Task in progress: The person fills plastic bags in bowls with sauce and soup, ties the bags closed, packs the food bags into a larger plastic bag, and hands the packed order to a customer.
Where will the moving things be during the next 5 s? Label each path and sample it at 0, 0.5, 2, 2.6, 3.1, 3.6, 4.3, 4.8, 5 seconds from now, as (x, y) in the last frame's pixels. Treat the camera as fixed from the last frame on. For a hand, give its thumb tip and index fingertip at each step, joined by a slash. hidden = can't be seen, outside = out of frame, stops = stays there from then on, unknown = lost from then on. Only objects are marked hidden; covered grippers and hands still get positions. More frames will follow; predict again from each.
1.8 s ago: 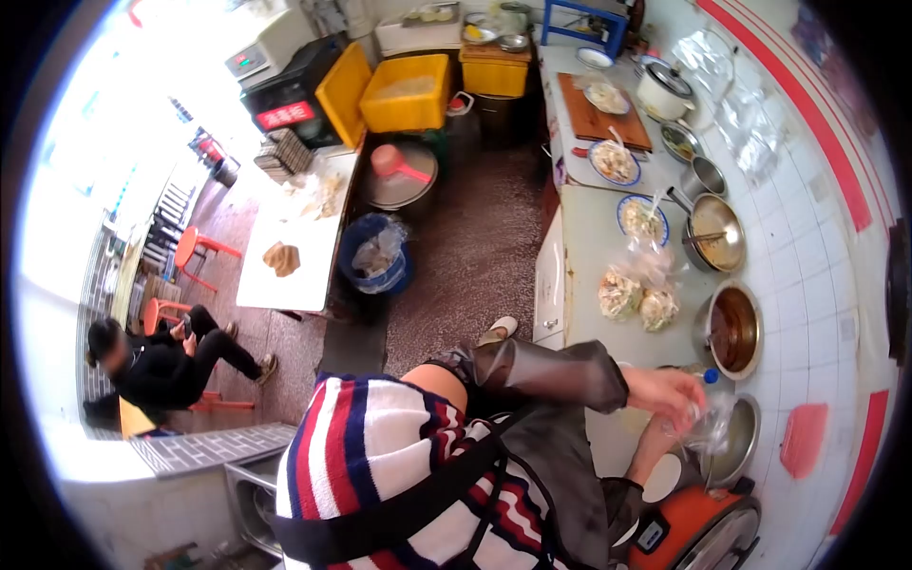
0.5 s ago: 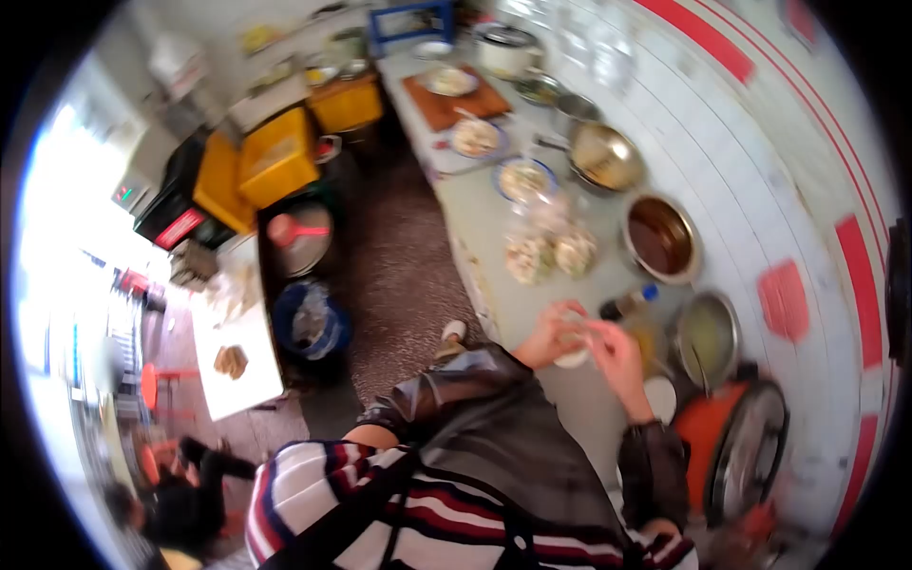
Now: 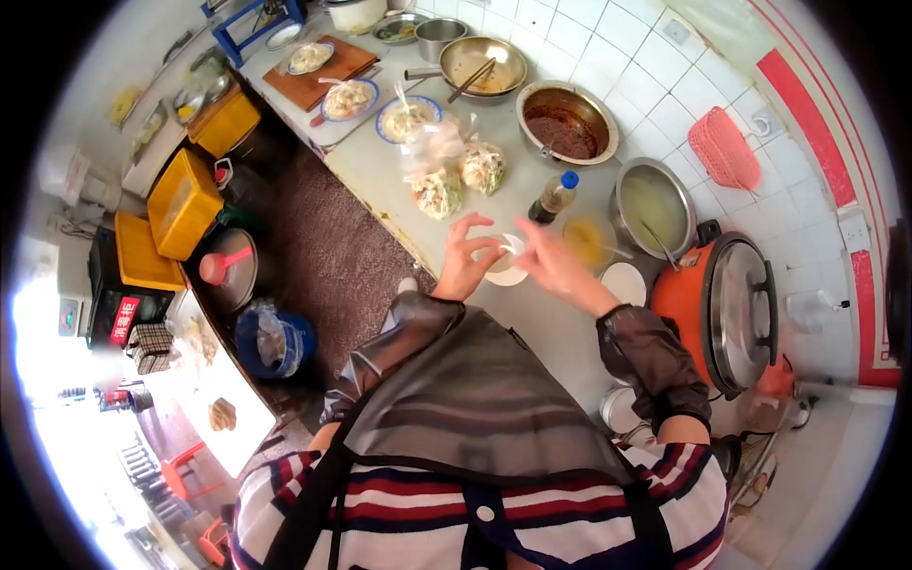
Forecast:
small clear bag of soup: (510, 249) (499, 239) (504, 252) (492, 243) (496, 237) (471, 245) (473, 224) (475, 210) (475, 205)
small clear bag of soup: hidden hidden hidden hidden hidden hidden (454, 188) (491, 233) (495, 261)
left hand: (501, 255)/(501, 247) (497, 250)/(498, 240) (502, 253)/(500, 248) (494, 248)/(491, 248) (485, 238)/(481, 238) (458, 225)/(461, 227) (432, 184)/(441, 168) (452, 208)/(435, 188) (498, 250)/(495, 250)
right hand: (519, 243)/(514, 225) (517, 230)/(510, 208) (509, 254)/(516, 247) (503, 247)/(508, 244) (492, 242)/(498, 236) (471, 219)/(479, 214) (493, 155)/(499, 155) (515, 235)/(518, 239) (501, 255)/(510, 260)

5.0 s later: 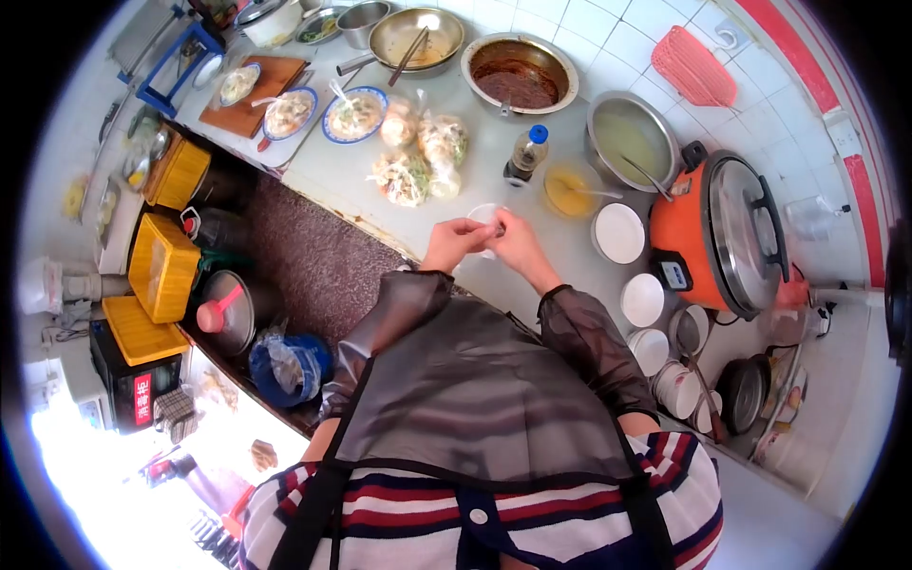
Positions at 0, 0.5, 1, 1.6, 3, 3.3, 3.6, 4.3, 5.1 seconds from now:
small clear bag of soup: (480, 239) (494, 244) (478, 225) (453, 208) (420, 180) (417, 174) (415, 178) (540, 192) (600, 173)
small white bowl: (486, 225) (486, 225) (466, 209) (446, 193) (413, 167) (414, 162) (413, 171) (536, 182) (599, 159)
dark sauce bottle with blue cap: (526, 155) (526, 155) (526, 155) (526, 155) (471, 137) (482, 133) (488, 139) stops
metal ladle: (647, 177) (647, 177) (647, 177) (647, 177) (647, 177) (647, 177) (647, 177) (646, 155) (672, 169)
left hand: (480, 228)/(477, 227) (464, 232)/(455, 228) (441, 205)/(455, 200) (425, 184)/(427, 177) (383, 159)/(391, 155) (382, 155)/(393, 152) (381, 161)/(396, 161) (508, 154)/(523, 167) (589, 130)/(597, 148)
right hand: (486, 232)/(496, 234) (534, 222)/(531, 237) (526, 236)/(518, 240) (513, 170)/(527, 158) (469, 149)/(449, 112) (478, 137)/(452, 120) (468, 142)/(489, 121) (656, 149)/(650, 155) (689, 185)/(681, 179)

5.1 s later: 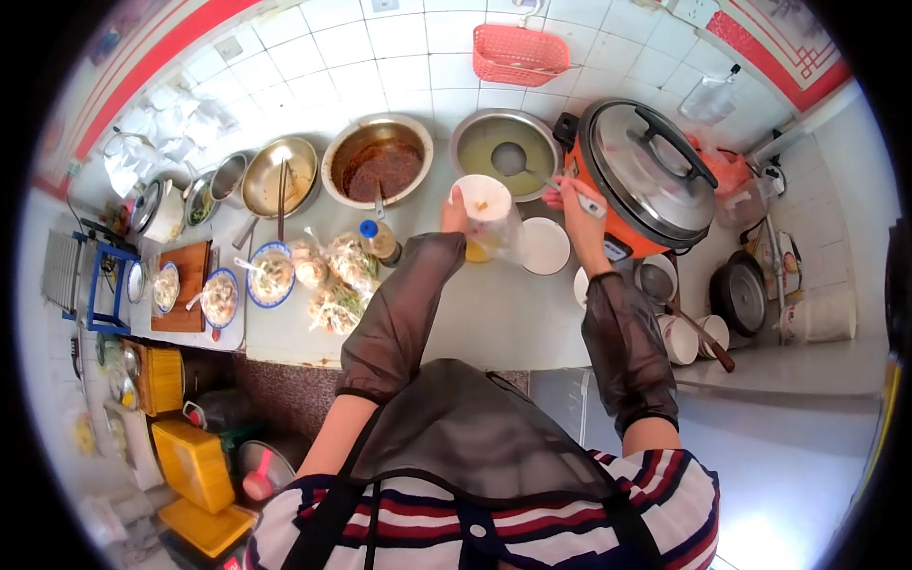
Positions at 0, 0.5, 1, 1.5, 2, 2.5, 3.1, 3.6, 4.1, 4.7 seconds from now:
small clear bag of soup: (487, 214) (478, 213) (488, 210) (479, 220) (493, 235) (501, 270) (454, 286) (418, 310) (400, 325) (380, 338)
small white bowl: (480, 201) (469, 202) (479, 197) (471, 209) (485, 224) (497, 262) (448, 280) (422, 317) stops
metal ladle: (542, 177) (529, 186) (530, 191) (539, 182) (566, 260) (573, 263) (522, 188) (530, 181) stops
left hand: (455, 183)/(474, 190) (445, 190)/(449, 194) (453, 185)/(459, 193) (446, 197)/(450, 200) (459, 212)/(468, 212) (479, 244)/(479, 246) (422, 275)/(429, 268) (401, 309)/(400, 302) (390, 310)/(387, 304) (404, 340)/(390, 310)
right hand: (562, 185)/(553, 183) (530, 190)/(529, 184) (552, 204)/(543, 197) (544, 191)/(540, 186) (566, 290)/(566, 276) (591, 285)/(582, 277) (518, 198)/(519, 192) (432, 294)/(437, 288) (412, 306)/(403, 279) (375, 337)/(360, 321)

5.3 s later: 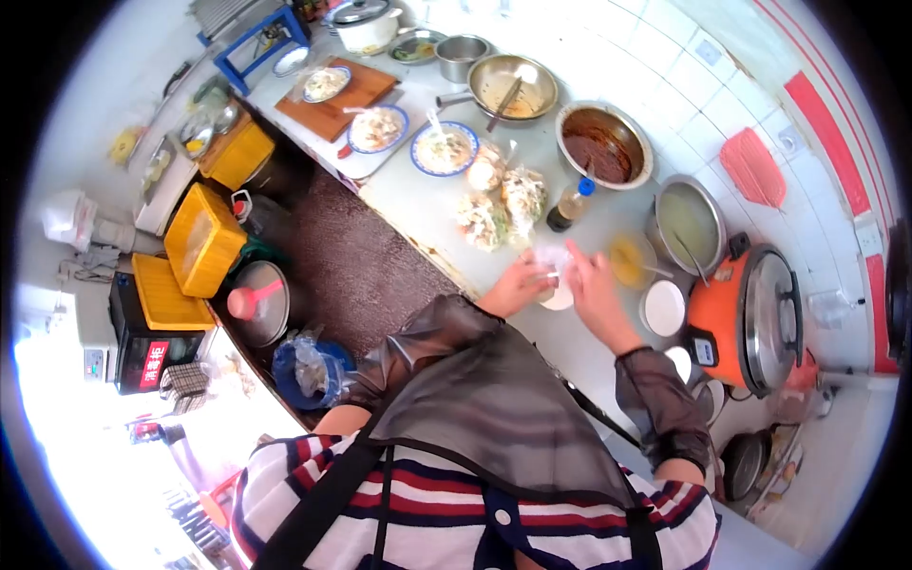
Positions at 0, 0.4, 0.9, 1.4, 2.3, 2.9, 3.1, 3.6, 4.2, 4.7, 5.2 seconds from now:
small clear bag of soup: (553, 268) (544, 277) (524, 250) (538, 254) (461, 251) (440, 207) hidden hidden hidden hidden hidden
large clear plastic carrier bag: hidden hidden hidden hidden hidden hidden hidden hidden hidden (71, 211) (104, 197)
left hand: (551, 283)/(554, 280) (539, 279)/(543, 270) (521, 269)/(524, 260) (507, 251)/(509, 246) (458, 245)/(459, 241) (431, 220)/(430, 220) (427, 211)/(430, 209) (432, 210)/(434, 193) (222, 198)/(227, 191) (166, 250)/(167, 248) (138, 240)/(141, 241)
right hand: (569, 274)/(571, 253) (555, 273)/(555, 255) (539, 263)/(540, 241) (520, 264)/(518, 255) (462, 242)/(468, 239) (433, 221)/(435, 212) (426, 211)/(423, 201) (439, 192)/(445, 186) (96, 138)/(100, 147) (75, 201)/(74, 200) (76, 212)/(74, 214)

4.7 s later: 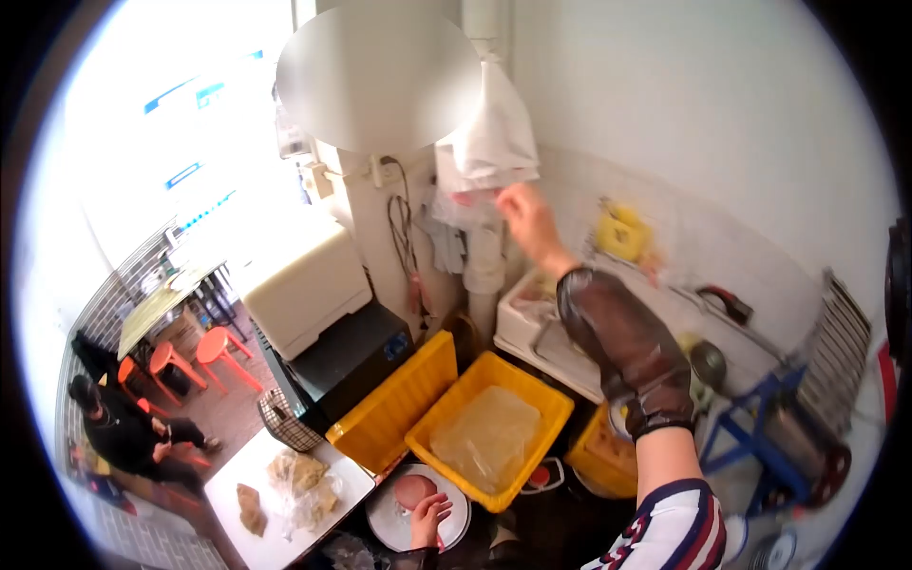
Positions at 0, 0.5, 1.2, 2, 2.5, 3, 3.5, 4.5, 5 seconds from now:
large clear plastic carrier bag: (477, 199) (515, 364) (549, 556) outside hidden hidden hidden hidden hidden
left hand: (435, 503)/(442, 496) (447, 436)/(449, 431) (543, 538)/(556, 541) unknown
right hand: (503, 205)/(505, 199) (487, 192)/(483, 187) outside/(576, 569) unknown

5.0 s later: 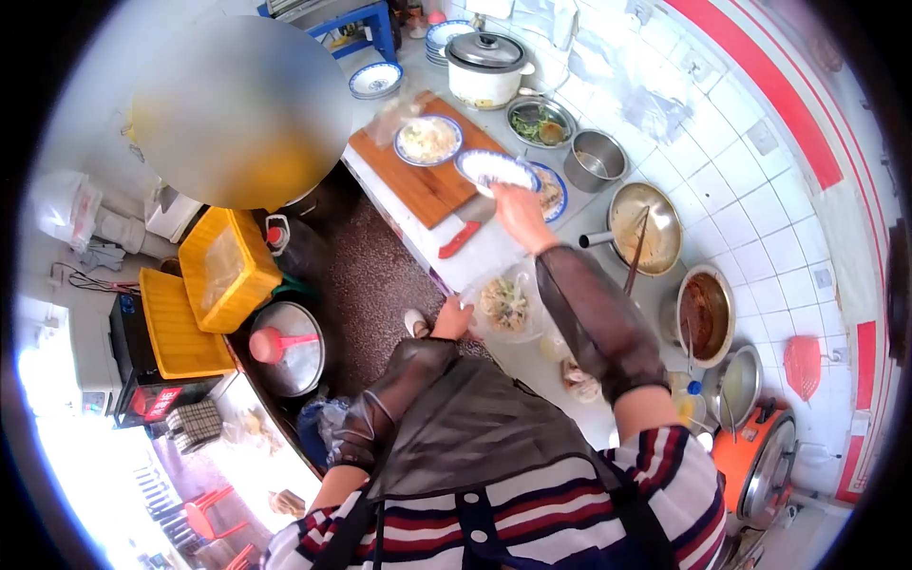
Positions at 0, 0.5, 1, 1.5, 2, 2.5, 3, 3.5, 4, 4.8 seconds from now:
large clear plastic carrier bag: (503, 305) (505, 302) (520, 302) (528, 304) (518, 309) (529, 312) (535, 309) (536, 310) (528, 309) (545, 293)
bag of noodles with greens: (503, 304) (498, 306) (547, 299) stops
blue-rimmed white plate: (497, 172) (490, 152) stops
tied bag of noodles with orange sauce: (601, 315) (601, 315) (601, 315) (611, 316) (562, 349) (562, 349) (562, 349) (562, 349) hidden hidden
tied bag of noodles and vegetables: (581, 379) (581, 379) (581, 379) (581, 379) (581, 379) (590, 348) (507, 318) (507, 318) hidden hidden
tied bag of noodles and vegetables: (627, 347) (627, 347) (627, 347) (627, 347) (627, 347) (627, 347) (627, 347) (607, 317) (515, 293) (515, 293)
left hand: (470, 305)/(463, 302) (466, 299)/(463, 294) (464, 307)/(459, 297) (480, 300)/(473, 298) (472, 300)/(471, 288) (488, 307)/(493, 309) (484, 311)/(485, 290) (489, 312)/(500, 299) (485, 315)/(497, 302) (509, 282)/(518, 278)
right hand: (501, 199)/(495, 192) (494, 277)/(490, 267) (566, 310)/(568, 295) (604, 326)/(614, 326) (582, 352)/(586, 339) (601, 358)/(607, 349) (602, 331)/(610, 316) (618, 338)/(627, 324) (568, 302)/(575, 289) (552, 200)/(557, 185)

